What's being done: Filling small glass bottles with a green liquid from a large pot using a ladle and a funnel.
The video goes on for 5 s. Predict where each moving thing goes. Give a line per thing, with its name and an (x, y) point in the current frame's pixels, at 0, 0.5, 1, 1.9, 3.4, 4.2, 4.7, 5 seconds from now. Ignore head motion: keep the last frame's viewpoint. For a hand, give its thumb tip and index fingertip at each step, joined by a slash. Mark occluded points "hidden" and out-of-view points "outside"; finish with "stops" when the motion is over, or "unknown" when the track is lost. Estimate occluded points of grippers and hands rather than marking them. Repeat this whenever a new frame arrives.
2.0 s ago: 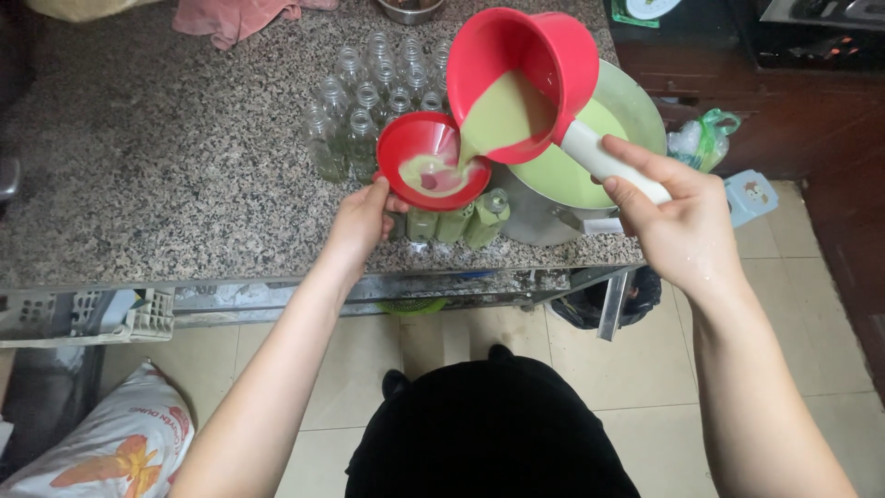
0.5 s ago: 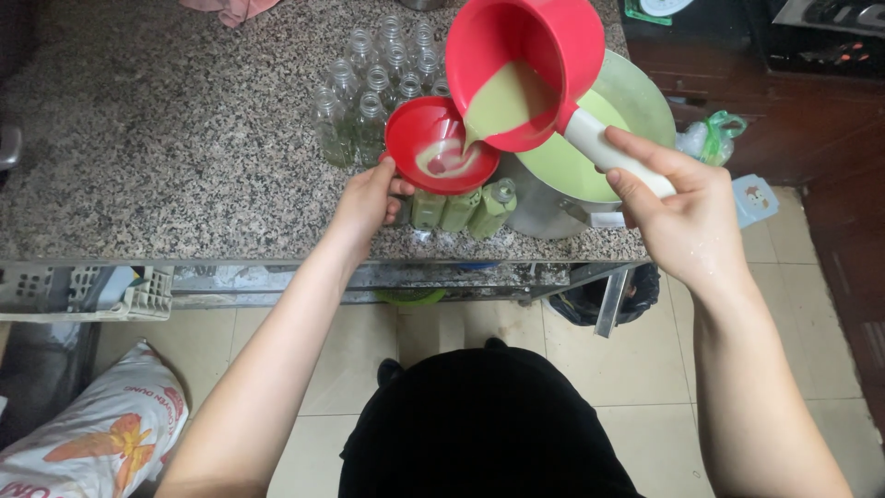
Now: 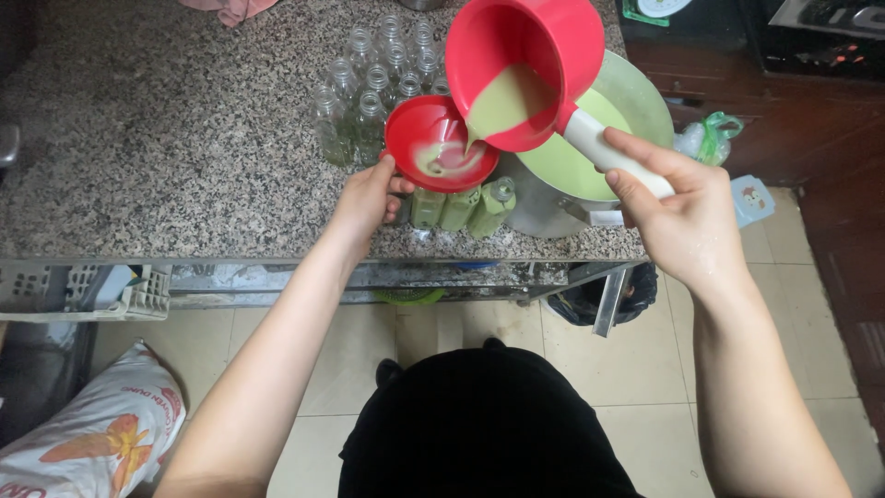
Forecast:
red ladle with white handle: (532, 80) (527, 81) (526, 81) (600, 93) (592, 116) (618, 71) (551, 57) (539, 44)
red plastic funnel: (441, 144) (441, 143) (441, 142) (426, 139) (417, 112) (449, 118) stops
left hand: (389, 158)/(409, 178) (389, 156)/(408, 178) (390, 155)/(410, 176) (386, 166)/(398, 182) (380, 151)/(396, 162) (411, 138)/(419, 165) (414, 135)/(424, 157) (414, 135)/(426, 156)
right hand: (608, 174)/(605, 134) (604, 176)/(602, 135) (603, 178)/(601, 135) (681, 177)/(676, 148) (628, 187)/(622, 173) (663, 175)/(649, 157) (593, 173)/(596, 131) (585, 164)/(589, 117)

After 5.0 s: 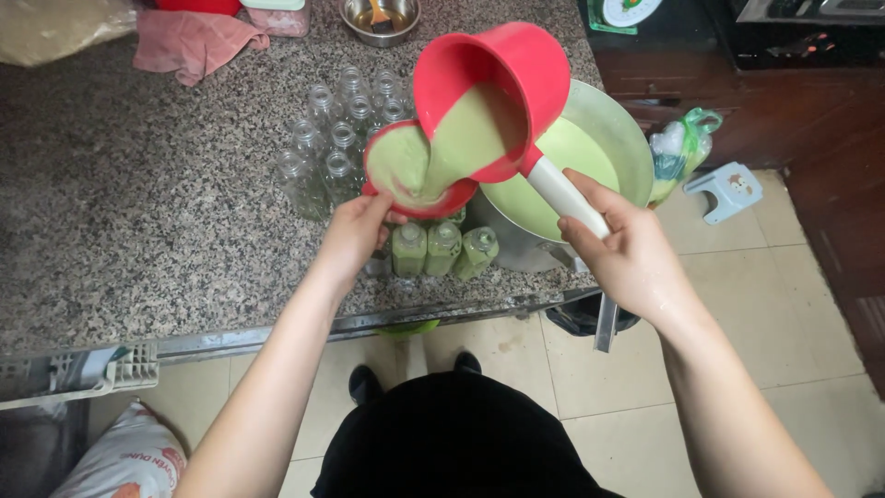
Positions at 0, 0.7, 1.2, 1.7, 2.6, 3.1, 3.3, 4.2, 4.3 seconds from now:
red ladle with white handle: (498, 108) (488, 99) (481, 101) (464, 91) (556, 156) (555, 110) (531, 101) (509, 103) (509, 103)
left hand: (387, 194)/(403, 211) (383, 199)/(395, 219) (378, 199)/(392, 218) (372, 201)/(386, 220) stops
right hand: (560, 223)/(559, 173) (561, 218)/(556, 168) (557, 217)/(551, 166) (556, 221)/(549, 166) (586, 225)/(583, 194) (616, 201)/(607, 170) (592, 199)/(589, 158) (566, 199)/(566, 152) (567, 200)/(567, 152)

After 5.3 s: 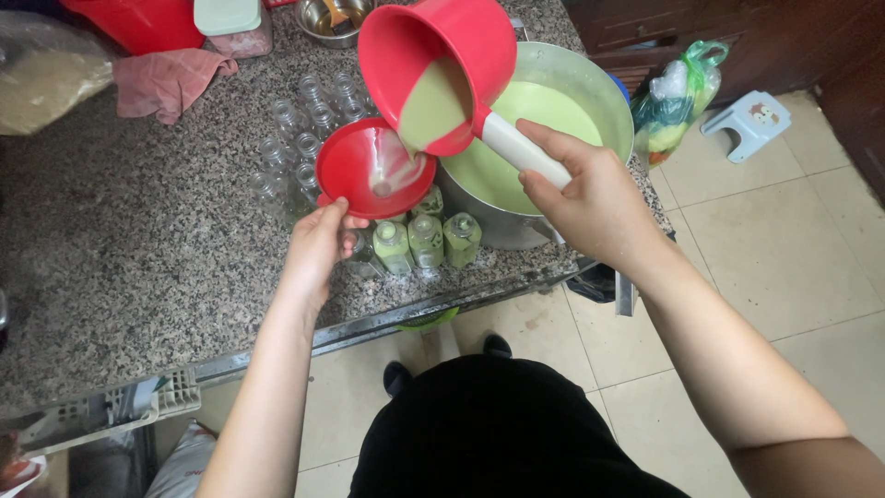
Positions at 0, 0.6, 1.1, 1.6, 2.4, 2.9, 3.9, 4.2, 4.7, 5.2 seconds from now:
red ladle with white handle: (444, 82) (439, 81) (445, 78) (511, 66) (533, 73) (510, 54) (522, 43) (559, 114) (538, 116) (543, 35)
red plastic funnel: (375, 169) (377, 170) (375, 171) (361, 164) (378, 117) (407, 129) stops
left hand: (341, 200)/(359, 218) (341, 202)/(358, 219) (340, 206)/(359, 224) (323, 204)/(342, 216) (336, 165)/(352, 174) (373, 166)/(389, 186) (363, 198)/(367, 181) (347, 226)/(338, 205) (344, 234)/(337, 209) (348, 240)/(329, 213)
right hand: (521, 178)/(517, 125) (519, 180)/(513, 125) (533, 169)/(526, 126) (583, 154)/(573, 120) (596, 164)/(587, 133) (564, 167)/(572, 114) (569, 160)/(576, 118) (590, 192)/(586, 156) (600, 174)/(594, 156) (615, 135)/(611, 100)

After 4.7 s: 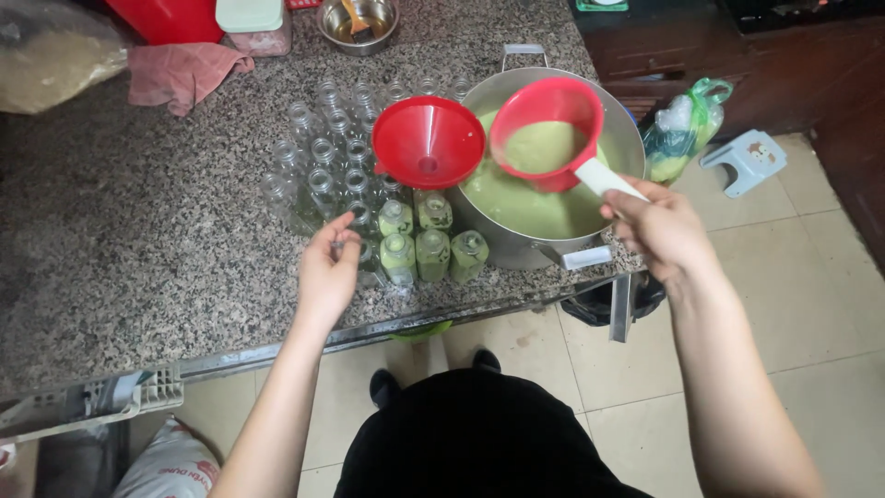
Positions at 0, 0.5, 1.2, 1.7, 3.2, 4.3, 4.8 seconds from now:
red ladle with white handle: (552, 137) (567, 61) (525, 73) (525, 73) (519, 62) (508, 63) (504, 64)
right hand: (610, 196)/(604, 179) (631, 159)/(628, 126) (590, 169)/(596, 126) (589, 168)/(595, 123) (584, 161)/(594, 109) (573, 165)/(585, 110) (568, 166)/(581, 111)

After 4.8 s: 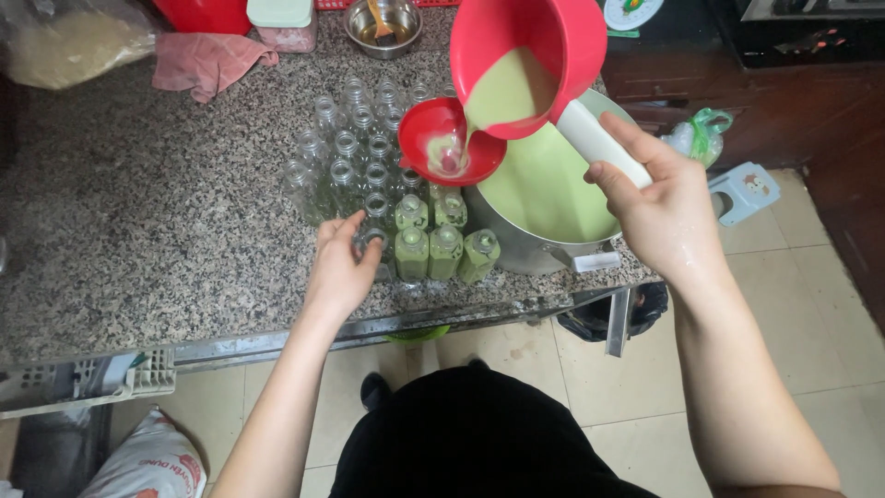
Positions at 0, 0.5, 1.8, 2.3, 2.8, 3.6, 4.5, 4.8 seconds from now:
red ladle with white handle: (532, 68) (529, 69) (592, 100) (598, 106) (572, 81) (457, 75) (576, 148) (543, 162)
red plastic funnel: (452, 141) (452, 141) (447, 134) (404, 127) (406, 146) stops
left hand: (378, 242)/(358, 212) (378, 244)/(359, 214) (407, 151)/(417, 170) (362, 161)/(374, 176) (371, 172)/(382, 184) (365, 171)/(386, 188) (363, 194)/(381, 200) (360, 195)/(378, 198)
right hand: (589, 169)/(603, 118) (585, 169)/(599, 119) (658, 181)/(641, 157) (660, 184)/(646, 164) (626, 186)/(628, 150) (531, 203)/(523, 158) (591, 218)/(586, 188) (592, 206)/(591, 187)

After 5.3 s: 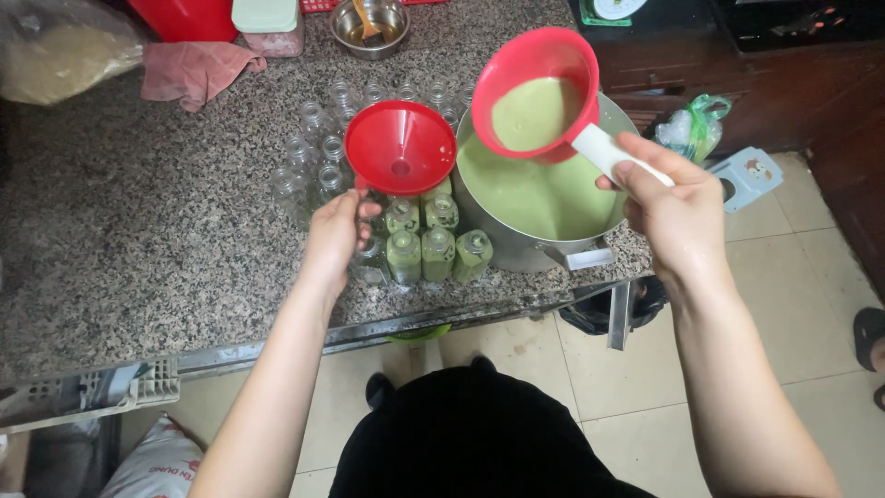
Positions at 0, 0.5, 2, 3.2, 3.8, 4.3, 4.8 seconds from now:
red ladle with white handle: (542, 100) (493, 83) (486, 79) (481, 75) stops
left hand: (352, 194)/(369, 194) (355, 194)/(369, 184) (362, 179)/(371, 191) stops
right hand: (621, 168)/(618, 139) (560, 155)/(547, 140) (551, 152)/(539, 137) (545, 152)/(533, 138) stops

